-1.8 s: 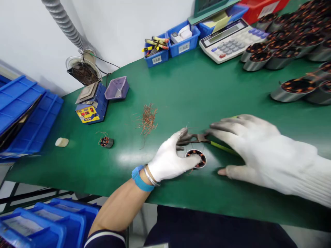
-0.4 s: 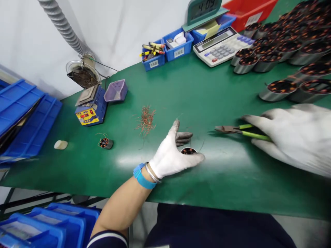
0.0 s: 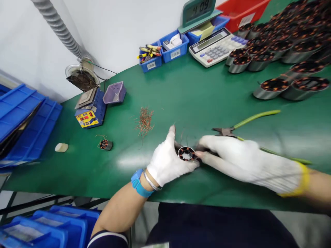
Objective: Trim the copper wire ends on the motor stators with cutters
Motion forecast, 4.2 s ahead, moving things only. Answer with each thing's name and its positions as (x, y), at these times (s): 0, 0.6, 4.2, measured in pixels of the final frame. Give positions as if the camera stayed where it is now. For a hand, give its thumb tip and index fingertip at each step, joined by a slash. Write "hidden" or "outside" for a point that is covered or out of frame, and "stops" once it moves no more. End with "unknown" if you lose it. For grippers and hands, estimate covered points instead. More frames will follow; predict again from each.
left hand: (200, 161)/(171, 125) (200, 161)/(176, 129) (196, 144)/(193, 127)
right hand: (199, 149)/(203, 149) (202, 122)/(202, 130) unknown

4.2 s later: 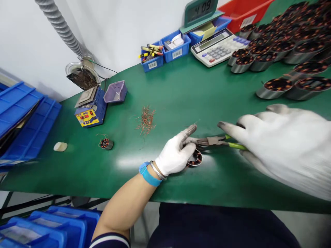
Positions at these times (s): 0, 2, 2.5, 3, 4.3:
green-handled cutters: hidden hidden (226, 141) (251, 121) (251, 121)
left hand: (199, 143)/(196, 126) (196, 145)/(188, 123) (161, 123)/(151, 115) (167, 135)/(164, 117) unknown

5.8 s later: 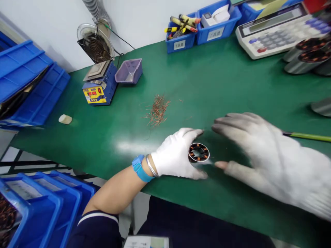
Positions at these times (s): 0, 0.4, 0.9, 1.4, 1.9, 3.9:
left hand: (209, 175)/(204, 135) (198, 161)/(201, 128) (206, 162)/(190, 116) (204, 162)/(193, 118) (203, 161)/(199, 143) (197, 157)/(200, 150)

